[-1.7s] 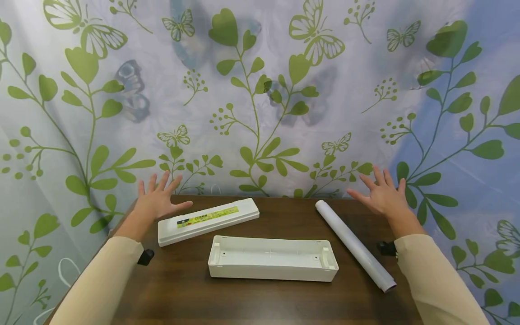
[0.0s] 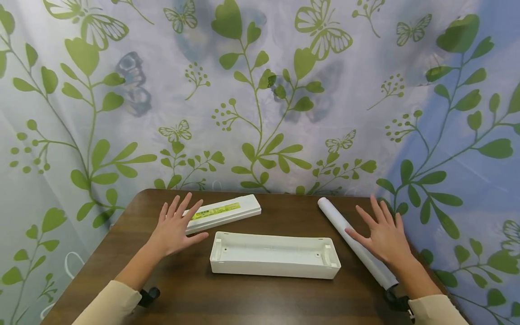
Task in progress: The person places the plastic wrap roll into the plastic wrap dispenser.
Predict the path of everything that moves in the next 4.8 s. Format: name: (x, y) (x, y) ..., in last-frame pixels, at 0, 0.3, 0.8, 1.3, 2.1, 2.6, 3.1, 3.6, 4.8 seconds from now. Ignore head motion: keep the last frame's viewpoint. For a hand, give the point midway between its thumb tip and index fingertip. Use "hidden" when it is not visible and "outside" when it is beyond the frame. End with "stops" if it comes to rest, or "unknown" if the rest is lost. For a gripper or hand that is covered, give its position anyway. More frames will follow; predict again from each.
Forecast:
left hand: (207, 219) (213, 225) (218, 230) (222, 236) (224, 243) (224, 246) stops
right hand: (358, 219) (357, 227) (362, 232) (363, 237) (362, 240) (362, 246) stops

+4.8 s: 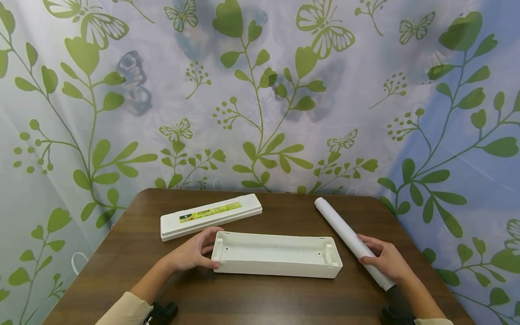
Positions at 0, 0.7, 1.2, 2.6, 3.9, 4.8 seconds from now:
white plastic wrap roll: (352, 241) (349, 238) (349, 234) (328, 226) (301, 229) (291, 236)
right hand: (363, 249) (360, 247) (360, 242) (343, 237) (321, 238) (314, 242)

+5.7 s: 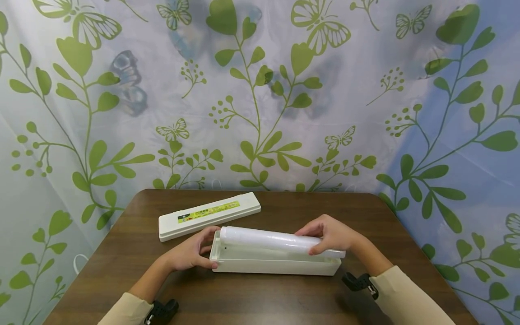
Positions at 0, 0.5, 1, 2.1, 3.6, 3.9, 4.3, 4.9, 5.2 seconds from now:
white plastic wrap roll: (282, 242) (278, 246) (277, 247) (276, 250) stops
right hand: (305, 245) (301, 247) (299, 248) (298, 251) (298, 252) (298, 252) (304, 250) (317, 244) (326, 239)

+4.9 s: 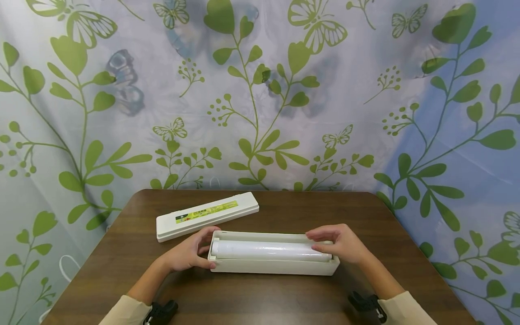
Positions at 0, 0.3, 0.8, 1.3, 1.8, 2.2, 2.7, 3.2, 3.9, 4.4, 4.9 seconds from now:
left hand: (221, 248) (222, 248) (221, 248) (221, 247) (220, 247) (220, 247) (218, 247) (209, 245) (190, 235) (178, 229) (170, 223)
right hand: (315, 242) (324, 238) (335, 239) (337, 239) (333, 246) (332, 247) (331, 249) stops

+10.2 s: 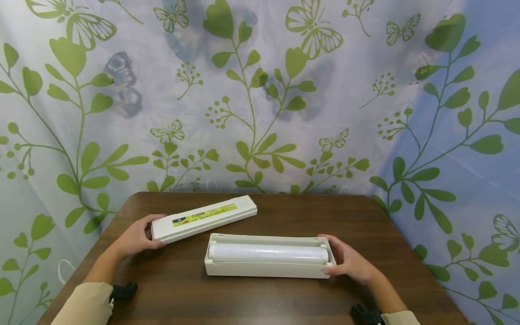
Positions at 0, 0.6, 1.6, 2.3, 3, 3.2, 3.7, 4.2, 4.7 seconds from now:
white dispenser lid with green label: (205, 218) (206, 217) (209, 214) (217, 212) (229, 216) (231, 216) (238, 219) (245, 222) (251, 224)
left hand: (168, 231) (170, 230) (172, 229) (175, 228) (184, 229) (186, 230) (193, 231) (199, 231) (204, 233)
right hand: (325, 254) (325, 254) (325, 254) (325, 254) (327, 251) (327, 245) (323, 232) (317, 224) (313, 221)

